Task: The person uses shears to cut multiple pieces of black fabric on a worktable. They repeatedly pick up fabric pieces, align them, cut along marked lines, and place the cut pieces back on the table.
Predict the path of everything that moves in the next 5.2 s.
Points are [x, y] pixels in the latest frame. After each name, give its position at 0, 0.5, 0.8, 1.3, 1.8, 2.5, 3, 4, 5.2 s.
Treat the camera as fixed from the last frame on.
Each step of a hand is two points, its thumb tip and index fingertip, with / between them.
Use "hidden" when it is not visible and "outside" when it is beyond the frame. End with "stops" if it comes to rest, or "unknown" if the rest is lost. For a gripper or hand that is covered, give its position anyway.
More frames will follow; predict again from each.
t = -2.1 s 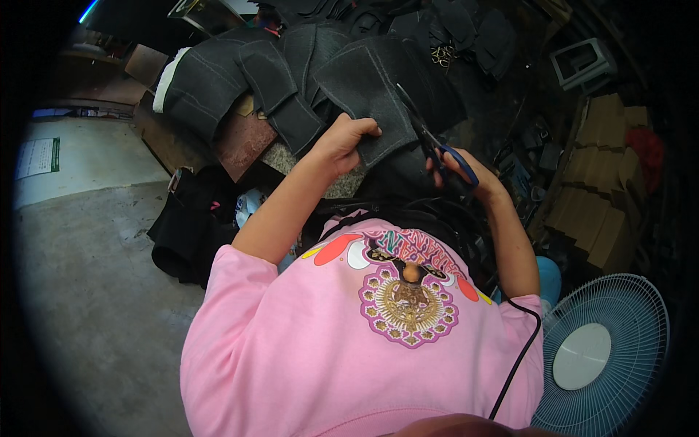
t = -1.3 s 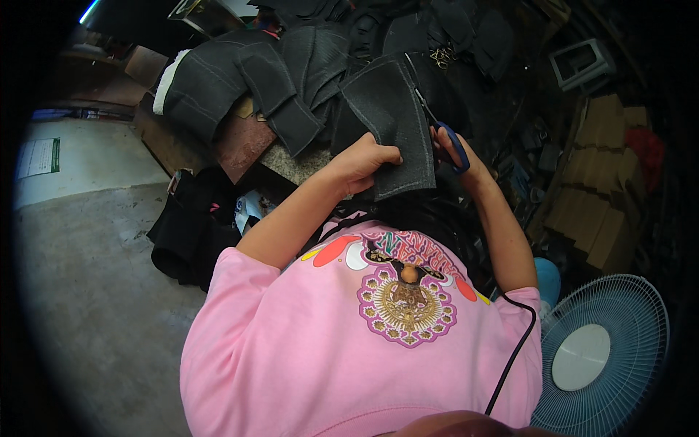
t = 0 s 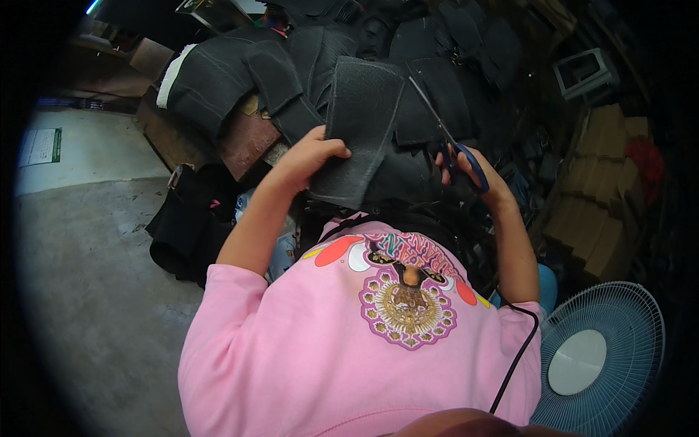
blue-handled shears: [450, 140] [462, 156] [462, 167] [461, 171] [461, 173] [457, 169] [493, 167] [469, 174] [475, 167]
black fabric panel with chalk lines: [358, 127] [350, 128] [360, 145] [359, 144] [366, 152] [382, 170] [270, 76] stops
black fabric panel with chalk lines: [428, 101] [428, 101] [428, 101] [428, 101] [428, 101] [428, 101] [428, 101] [436, 98] [420, 89]
left hand: [348, 150]/[354, 139] [325, 155]/[339, 142] [328, 168]/[341, 155] [325, 169]/[337, 155] [337, 174]/[347, 164] [346, 184]/[356, 174] [274, 81]/[253, 75] [418, 101]/[406, 100] [421, 119]/[421, 94]
right hand: [457, 152]/[440, 162] [470, 175]/[450, 171] [465, 187]/[448, 178] [461, 197]/[464, 195] [462, 192]/[459, 196] [463, 189]/[453, 188] [491, 175]/[484, 186] [469, 179]/[470, 197] [490, 181]/[457, 186]

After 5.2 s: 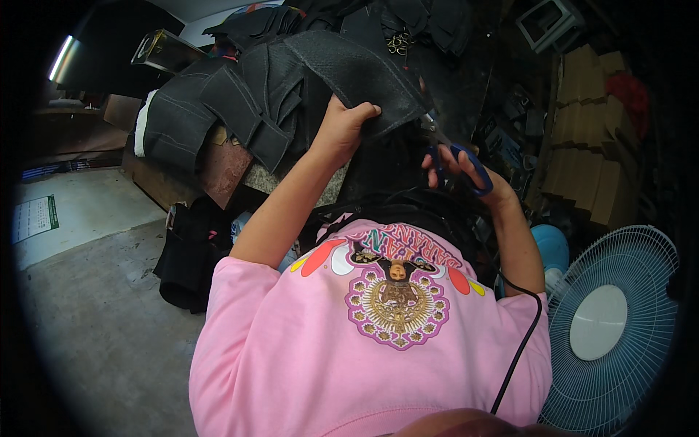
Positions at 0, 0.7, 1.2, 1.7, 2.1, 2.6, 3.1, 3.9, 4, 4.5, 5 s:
blue-handled shears: [443, 142] [442, 140] [446, 152] [424, 125] [410, 116] [391, 112] [445, 130] [435, 159] [437, 160] [457, 159] [462, 160]
black fabric panel with chalk lines: [363, 79] [370, 91] [373, 113] [380, 125] [374, 126] [342, 140] [246, 111] stops
wide black fabric panel: hidden hidden [399, 60] [399, 64] [360, 36] [360, 36] [360, 36] [372, 89] [374, 96] [338, 64] [358, 76]
left hand: [378, 108]/[374, 83] [387, 124]/[387, 107] [373, 106]/[366, 89] [380, 116]/[381, 104] [376, 120]/[375, 107] [347, 132]/[349, 117] [228, 98]/[190, 97] [398, 132]/[387, 120] [399, 136]/[389, 131] [367, 96]/[366, 107] [373, 115]/[375, 112]
right hand: [461, 152]/[432, 167] [454, 152]/[443, 170] [434, 147]/[429, 163] [424, 130]/[420, 150] [409, 114]/[399, 134] [396, 114]/[396, 139] [447, 138]/[446, 155] [433, 166]/[440, 181] [434, 167]/[440, 182] [469, 183]/[449, 182] [477, 180]/[455, 182]

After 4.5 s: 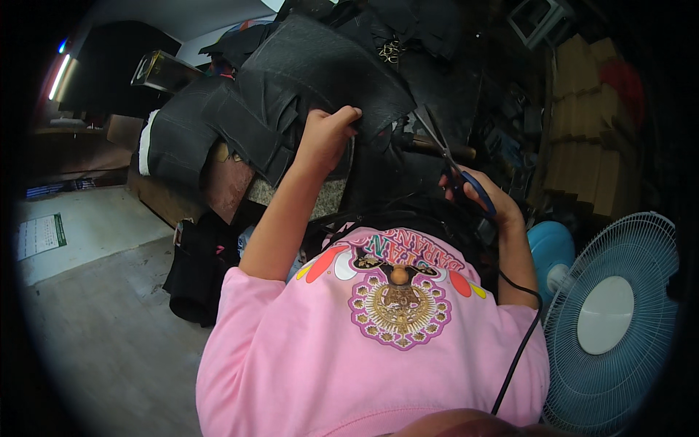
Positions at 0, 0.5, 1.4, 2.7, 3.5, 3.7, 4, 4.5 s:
wide black fabric panel: [328, 79] [347, 88] [365, 102] [368, 109] [372, 112] [381, 117] [391, 127] [402, 145]
left hand: [359, 107]/[359, 118] [366, 125]/[368, 122] [382, 141]/[383, 129] [382, 150]/[384, 131] [387, 157]/[389, 131] [394, 167]/[397, 147] [398, 176]/[404, 157] [395, 198]/[407, 176]
right hand: [464, 185]/[446, 185] [470, 181]/[451, 185] [471, 188]/[449, 189] [467, 186]/[445, 191] [467, 185]/[444, 193] [466, 182]/[441, 186] [466, 179]/[445, 187] [465, 167]/[443, 175]

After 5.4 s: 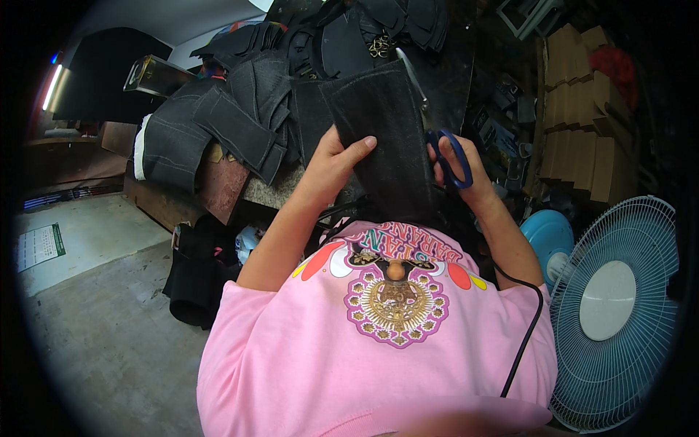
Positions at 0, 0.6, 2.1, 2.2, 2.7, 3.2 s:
blue-handled shears: [433, 131] [438, 158] [434, 126] [438, 115] [429, 97] [425, 98]
wide black fabric panel: [388, 137] [330, 157] [266, 131] [249, 130] [257, 142] [257, 142]
left hand: [373, 140]/[373, 121] [322, 140]/[336, 126] [250, 112]/[247, 98] [224, 106]/[199, 98] [265, 168]/[256, 142] [315, 254]/[325, 246]
right hand: [446, 137]/[432, 160] [443, 184]/[438, 172] [433, 140]/[452, 136] [438, 125]/[458, 113] [438, 108]/[445, 93] [464, 148]/[459, 142]

